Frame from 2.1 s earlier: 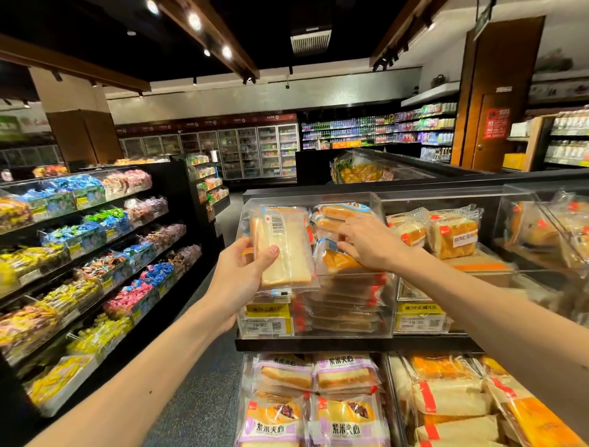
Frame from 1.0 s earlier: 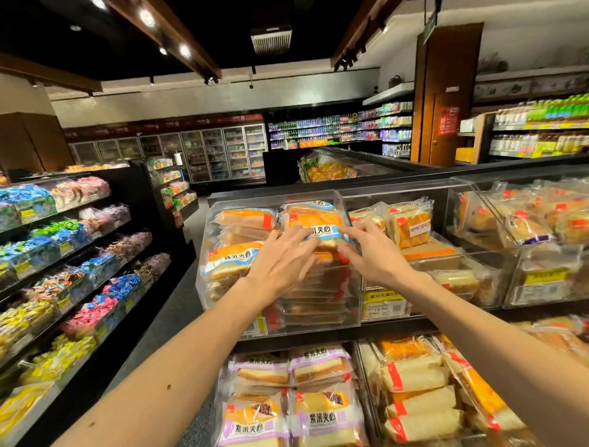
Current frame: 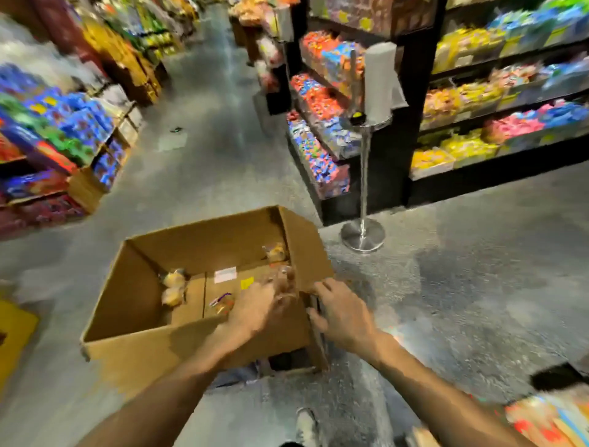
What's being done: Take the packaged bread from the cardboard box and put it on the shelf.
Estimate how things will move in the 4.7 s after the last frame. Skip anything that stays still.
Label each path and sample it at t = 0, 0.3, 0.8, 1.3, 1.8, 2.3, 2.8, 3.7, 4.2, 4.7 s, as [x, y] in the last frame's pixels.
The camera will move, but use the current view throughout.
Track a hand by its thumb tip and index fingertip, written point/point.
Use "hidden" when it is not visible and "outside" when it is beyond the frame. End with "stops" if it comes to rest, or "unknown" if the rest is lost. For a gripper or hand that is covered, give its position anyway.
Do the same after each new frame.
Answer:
round bun in clear wrapper: [224, 302] [224, 302] [224, 302] [229, 298] [242, 296] [231, 279] [250, 254] outside outside outside
round bun in clear wrapper: hidden [277, 283] [277, 283] [277, 283] [275, 291] [256, 288] [285, 281] outside outside outside
round bun in clear wrapper: hidden [279, 303] [279, 303] [279, 303] [270, 314] hidden hidden hidden outside outside
left hand: [288, 296]/[289, 286] [228, 307]/[228, 303] [228, 308]/[221, 294] [231, 305]/[224, 296] [240, 292]/[243, 294] [228, 274]/[235, 277] [247, 243]/[262, 249] outside outside outside
right hand: [307, 304]/[310, 287] [260, 295]/[259, 281] [270, 307]/[280, 283] [260, 293]/[269, 286] [257, 308]/[273, 289] [255, 276]/[259, 278] [287, 262]/[286, 270] outside outside outside

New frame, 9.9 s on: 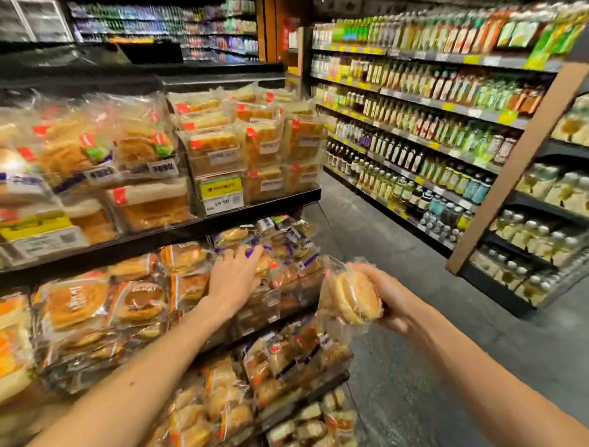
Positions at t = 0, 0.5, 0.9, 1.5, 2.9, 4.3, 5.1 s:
round bun in clear wrapper: [258, 263] [320, 248] [325, 244] [325, 244] [325, 244] hidden hidden
round bun in clear wrapper: [355, 296] [381, 248] [357, 238] [245, 249] [260, 255] hidden hidden
round bun in clear wrapper: [331, 293] [358, 253] [338, 246] [307, 236] hidden hidden hidden
left hand: [261, 278]/[257, 246] [322, 262]/[318, 236] [319, 215]/[323, 233] [238, 244]/[233, 253] [263, 285]/[253, 256] unknown
right hand: [340, 267]/[332, 282] [368, 228]/[356, 248] [346, 215]/[336, 232] [312, 231]/[305, 215] [267, 258]/[270, 239] unknown

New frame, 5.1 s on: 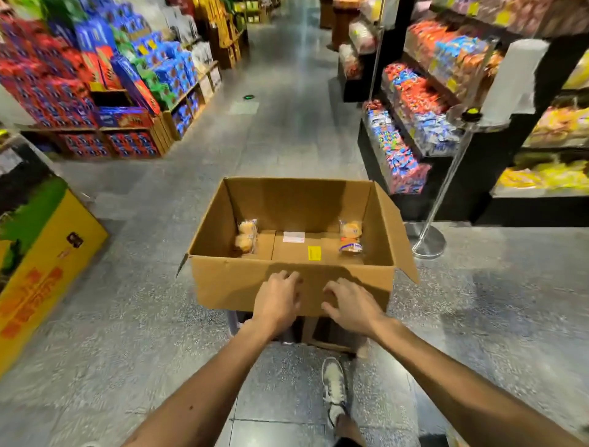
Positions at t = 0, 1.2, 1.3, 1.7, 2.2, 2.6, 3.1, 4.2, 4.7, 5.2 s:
swirl bun in blue-striped wrapper: [351, 244] [343, 246] [345, 253] [335, 266] [320, 247] [301, 215] [315, 157] hidden hidden hidden
round bun in blue-striped wrapper: [351, 229] [342, 228] [341, 231] [345, 249] [340, 244] [320, 213] [339, 162] hidden hidden hidden
purple-label sandwich bread pack: hidden [337, 283] [337, 283] [336, 286] [314, 266] [291, 235] [305, 180] hidden hidden hidden
left hand: [302, 291]/[301, 280] [348, 252]/[344, 255] [346, 261]/[342, 263] [337, 274]/[332, 280] [319, 257]/[315, 257] [296, 226]/[290, 227] [313, 165]/[310, 162] unknown
right hand: [322, 302]/[324, 289] [347, 243]/[353, 233] [340, 245]/[351, 240] [341, 260]/[356, 265] [339, 254]/[346, 258] [319, 227]/[329, 226] [329, 190]/[353, 169] unknown

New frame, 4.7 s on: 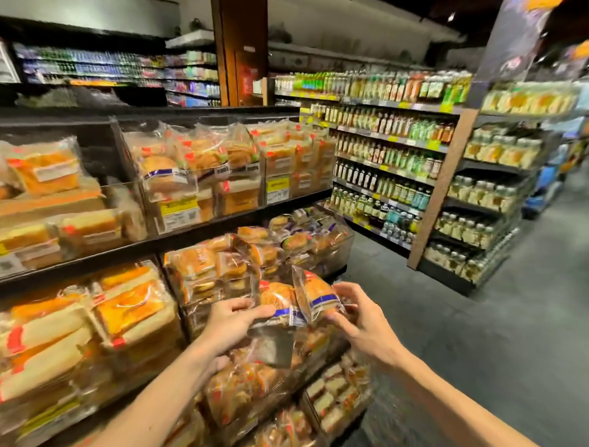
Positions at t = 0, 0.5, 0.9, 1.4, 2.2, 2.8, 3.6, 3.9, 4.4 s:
swirl bun in blue-striped wrapper: [277, 302] [317, 256] [335, 239] [335, 235] [333, 214] [329, 220] [330, 224] [330, 224] hidden
round bun in blue-striped wrapper: [317, 294] [345, 235] [329, 216] [317, 216] [320, 210] [320, 210] [320, 210] [320, 210] hidden
purple-label sandwich bread pack: [271, 345] [314, 279] [344, 253] [345, 247] [346, 231] [326, 219] [320, 212] [252, 256] outside
left hand: [276, 305]/[262, 302] [315, 254]/[306, 254] [344, 235]/[324, 242] [340, 234]/[326, 238] [338, 214]/[330, 221] [317, 209]/[310, 208] [321, 226]/[322, 219] [278, 287]/[255, 279] outside
right hand: [326, 312]/[331, 287] [353, 244]/[353, 229] [340, 220]/[336, 212] [329, 222]/[319, 209] [347, 221]/[326, 207] [337, 226]/[328, 214] [306, 206]/[307, 220] [251, 242]/[243, 248] outside

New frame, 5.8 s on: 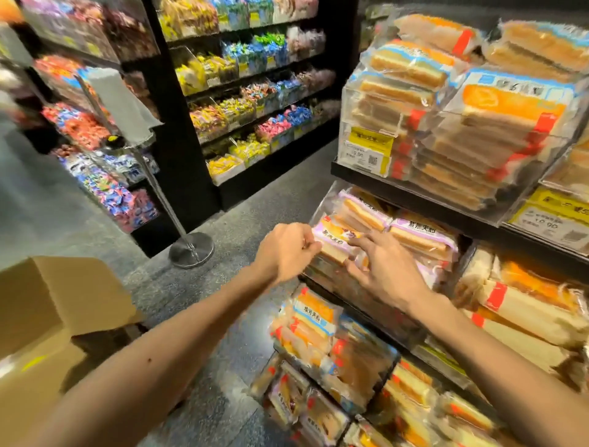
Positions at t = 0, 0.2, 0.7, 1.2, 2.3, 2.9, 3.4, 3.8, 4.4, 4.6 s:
purple-label sandwich bread pack: [337, 240] [326, 233] stops
round bun in clear wrapper: hidden hidden hidden [88, 390] [88, 390] [94, 389] outside outside outside hidden
pale bun in clear wrapper: hidden outside outside outside [15, 409] [63, 408] outside outside outside hidden
left hand: [319, 243]/[310, 249] [195, 262]/[182, 270] outside outside outside outside outside outside outside unknown
right hand: [346, 264]/[349, 245] [218, 286]/[221, 262] outside outside outside/[13, 396] [51, 397]/[66, 392] outside outside unknown

